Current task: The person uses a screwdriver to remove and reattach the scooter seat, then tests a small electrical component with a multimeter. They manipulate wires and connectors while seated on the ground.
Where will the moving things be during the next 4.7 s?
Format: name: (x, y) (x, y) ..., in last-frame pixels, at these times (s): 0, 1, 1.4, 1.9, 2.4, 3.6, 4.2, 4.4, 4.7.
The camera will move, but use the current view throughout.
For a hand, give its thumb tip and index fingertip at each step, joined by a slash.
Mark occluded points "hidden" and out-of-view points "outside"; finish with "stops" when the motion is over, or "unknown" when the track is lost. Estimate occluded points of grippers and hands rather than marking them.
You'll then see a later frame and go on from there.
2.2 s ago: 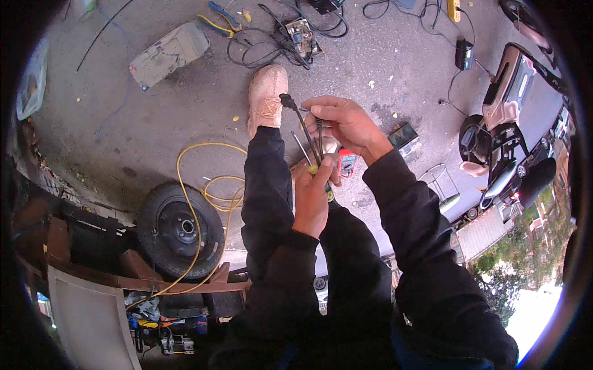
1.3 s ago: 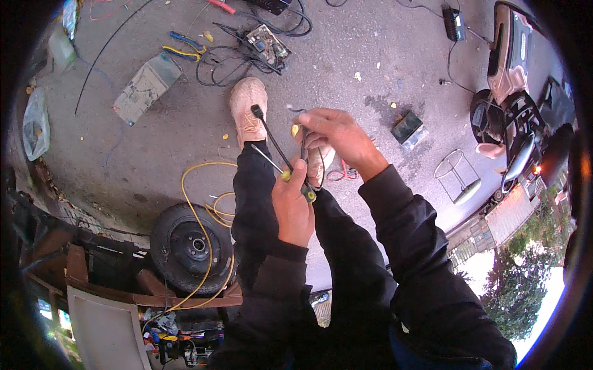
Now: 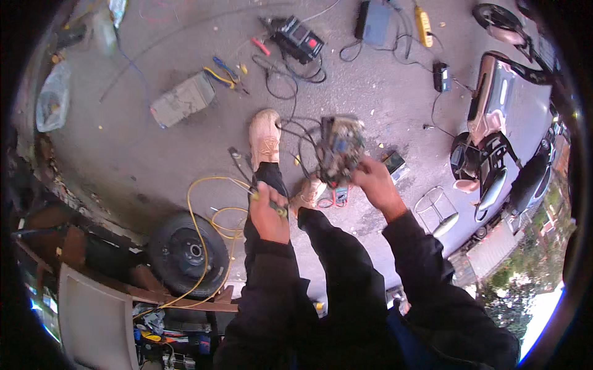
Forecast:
green and yellow screwdriver: (257, 195) outside outside outside hidden (373, 249) (384, 200) (402, 184) (426, 193)
black cable with plug and white connector: (241, 166) outside outside hidden hidden (394, 218) (398, 182) (415, 176) (440, 189)
open charger with exposed circuit board: (341, 148) outside outside outside hidden (395, 238) (401, 199) (406, 192) (405, 193)
left hand: (257, 183)/(266, 191) outside outside outside unknown
right hand: (345, 165)/(339, 157) outside outside outside (368, 320)/(365, 315) (376, 265)/(377, 258) (385, 214)/(398, 203) (392, 205)/(405, 198) (393, 200)/(408, 196)

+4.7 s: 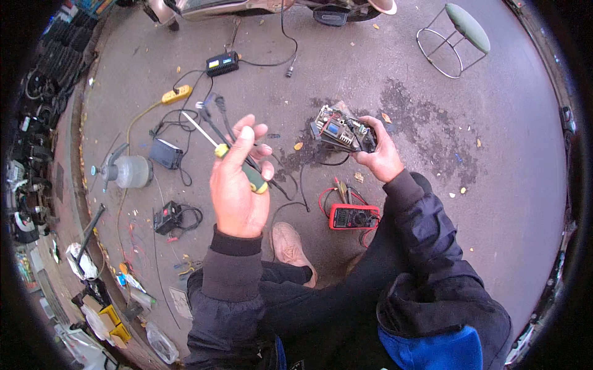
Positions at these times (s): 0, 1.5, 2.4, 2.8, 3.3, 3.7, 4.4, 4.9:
green and yellow screwdriver: (222, 151) (251, 172) (269, 167) (273, 162) (278, 170) (271, 168) stops
black cable with plug and white connector: (209, 121) (252, 131) (273, 142) (276, 149) (283, 160) (275, 156) stops
left hand: (246, 136)/(251, 123) (278, 166)/(282, 157) (296, 161)/(300, 155) (294, 156)/(303, 158) (295, 165)/(302, 170) (287, 164)/(296, 163) stops
right hand: (356, 154)/(360, 119) (362, 138)/(360, 112) (332, 148)/(319, 149) (319, 163)/(310, 168) (317, 172)/(312, 165) (326, 175)/(313, 167) (326, 180)/(312, 173) (328, 179)/(312, 173)

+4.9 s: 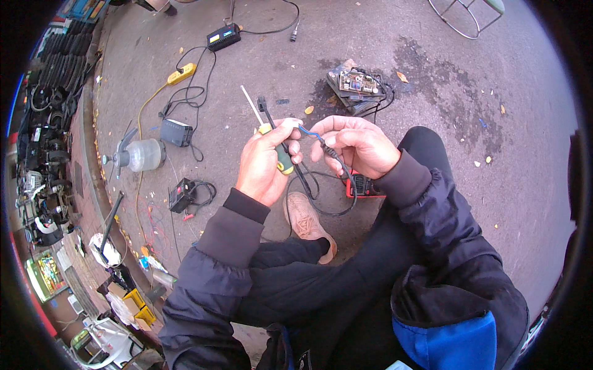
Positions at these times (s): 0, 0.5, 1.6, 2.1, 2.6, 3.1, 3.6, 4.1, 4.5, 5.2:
green and yellow screwdriver: (265, 129) (267, 129) (301, 150) (264, 123) (259, 129) (274, 131) (172, 125) (134, 155) (137, 143) (155, 152)
black cable with plug and white connector: (268, 115) (266, 111) (342, 91) (297, 125) (283, 112) (293, 135) (205, 137) (182, 159) (184, 148) (192, 161)
red multimeter: (364, 186) (364, 186) (364, 186) (364, 186) (364, 186) (364, 186) (364, 186) (350, 210) (335, 229) (297, 184)
left hand: (285, 123)/(293, 122) (288, 123)/(297, 123) (323, 149)/(322, 133) (296, 123)/(298, 109) (289, 126)/(286, 98) (299, 138)/(307, 127) (177, 112)/(199, 95) (146, 143)/(158, 122) (148, 136)/(160, 112) (177, 135)/(185, 129)
right hand: (331, 139)/(314, 133) (327, 138)/(315, 131) (359, 93)/(344, 95) (332, 128)/(325, 127) (351, 98)/(341, 98) (325, 125)/(317, 118) (365, 135)/(368, 122) (366, 197)/(365, 177) (329, 234)/(341, 199) (331, 157)/(296, 147)

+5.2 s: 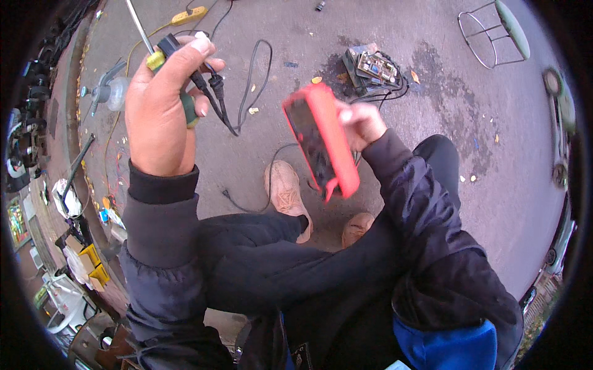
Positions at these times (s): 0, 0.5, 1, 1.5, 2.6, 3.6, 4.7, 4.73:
green and yellow screwdriver: (156, 61) (156, 70) (157, 73) (158, 79) (248, 122) (278, 124) (296, 119) (293, 117)
black cable with plug and white connector: (199, 83) (198, 92) (198, 95) (199, 104) (258, 123) (287, 126) (308, 117) (305, 114)
red multimeter: (321, 142) (296, 90) (301, 96) stops
test probe with red lead: (353, 141) (353, 141) (353, 141) (353, 141) (353, 141) (387, 181) (384, 133) (382, 136)
test probe with black lead: (361, 144) (361, 144) (361, 144) (361, 144) (361, 144) (394, 172) (426, 125) (424, 125)
left hand: (194, 43)/(202, 43) (197, 54)/(197, 52) (196, 60)/(198, 55) (201, 71)/(205, 69) (273, 137)/(270, 129) (297, 136)/(296, 125) (321, 129)/(321, 117) (318, 126)/(319, 114)
right hand: (345, 127)/(304, 110) (296, 94)/(295, 91) (312, 101)/(317, 99) (305, 100)/(303, 97) (338, 98)/(332, 96) (373, 164)/(366, 164) (399, 113)/(394, 114) (398, 113)/(391, 116)

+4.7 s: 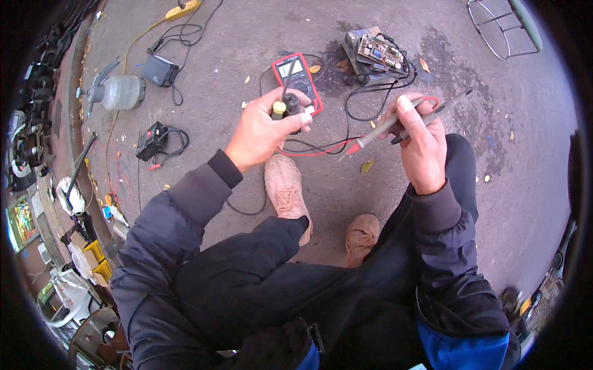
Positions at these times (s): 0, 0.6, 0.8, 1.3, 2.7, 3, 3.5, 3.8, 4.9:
green and yellow screwdriver: (279, 108) (198, 82) (193, 82) (177, 76) (229, 98) (230, 99) (247, 107) (227, 95) (239, 105)
black cable with plug and white connector: (293, 105) (215, 85) (213, 82) (196, 82) (256, 105) (258, 105) (255, 127) (232, 115) (251, 126)
test probe with red lead: (380, 129) (368, 132) (364, 132) (363, 135) (315, 87) (302, 95) (299, 88) (292, 83) (273, 67)
test probe with black lead: (434, 115) (417, 116) (417, 117) (413, 120) (382, 95) (363, 100) (349, 70) (335, 68) (291, 72)
left hand: (307, 119)/(309, 104) (213, 77)/(220, 77) (204, 72)/(220, 65) (192, 68)/(207, 60) (245, 112)/(264, 96) (245, 112)/(264, 96) (268, 115)/(279, 105) (241, 86)/(254, 90) (257, 100)/(272, 108)
right hand: (402, 101)/(394, 105) (390, 105)/(380, 113) (390, 105)/(379, 111) (391, 104)/(380, 112) (354, 80)/(342, 70) (339, 85)/(325, 77) (322, 73)/(305, 70) (312, 66)/(297, 81) (274, 89)/(277, 100)

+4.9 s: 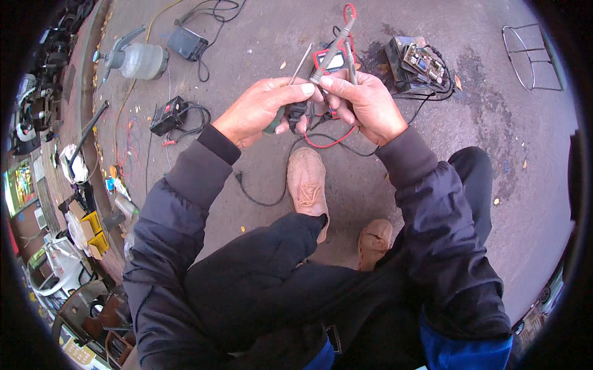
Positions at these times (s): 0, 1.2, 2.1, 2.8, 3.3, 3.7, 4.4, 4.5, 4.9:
green and yellow screwdriver: (285, 90) (290, 98) (291, 100) (281, 96) (275, 94) stops
test probe with red lead: (329, 57) (332, 61) (334, 63) (317, 66) (307, 53) (309, 54) stops
test probe with black lead: (351, 67) (389, 104) (388, 104) (402, 138) (384, 148) stops
left hand: (308, 88)/(319, 100) (309, 96)/(321, 106) (310, 98)/(320, 108) (297, 97)/(308, 107) (291, 91)/(304, 97) stops
right hand: (325, 81)/(326, 92) (364, 106)/(366, 98) (361, 106)/(364, 100) (381, 143)/(379, 145) (367, 156)/(369, 155) stops

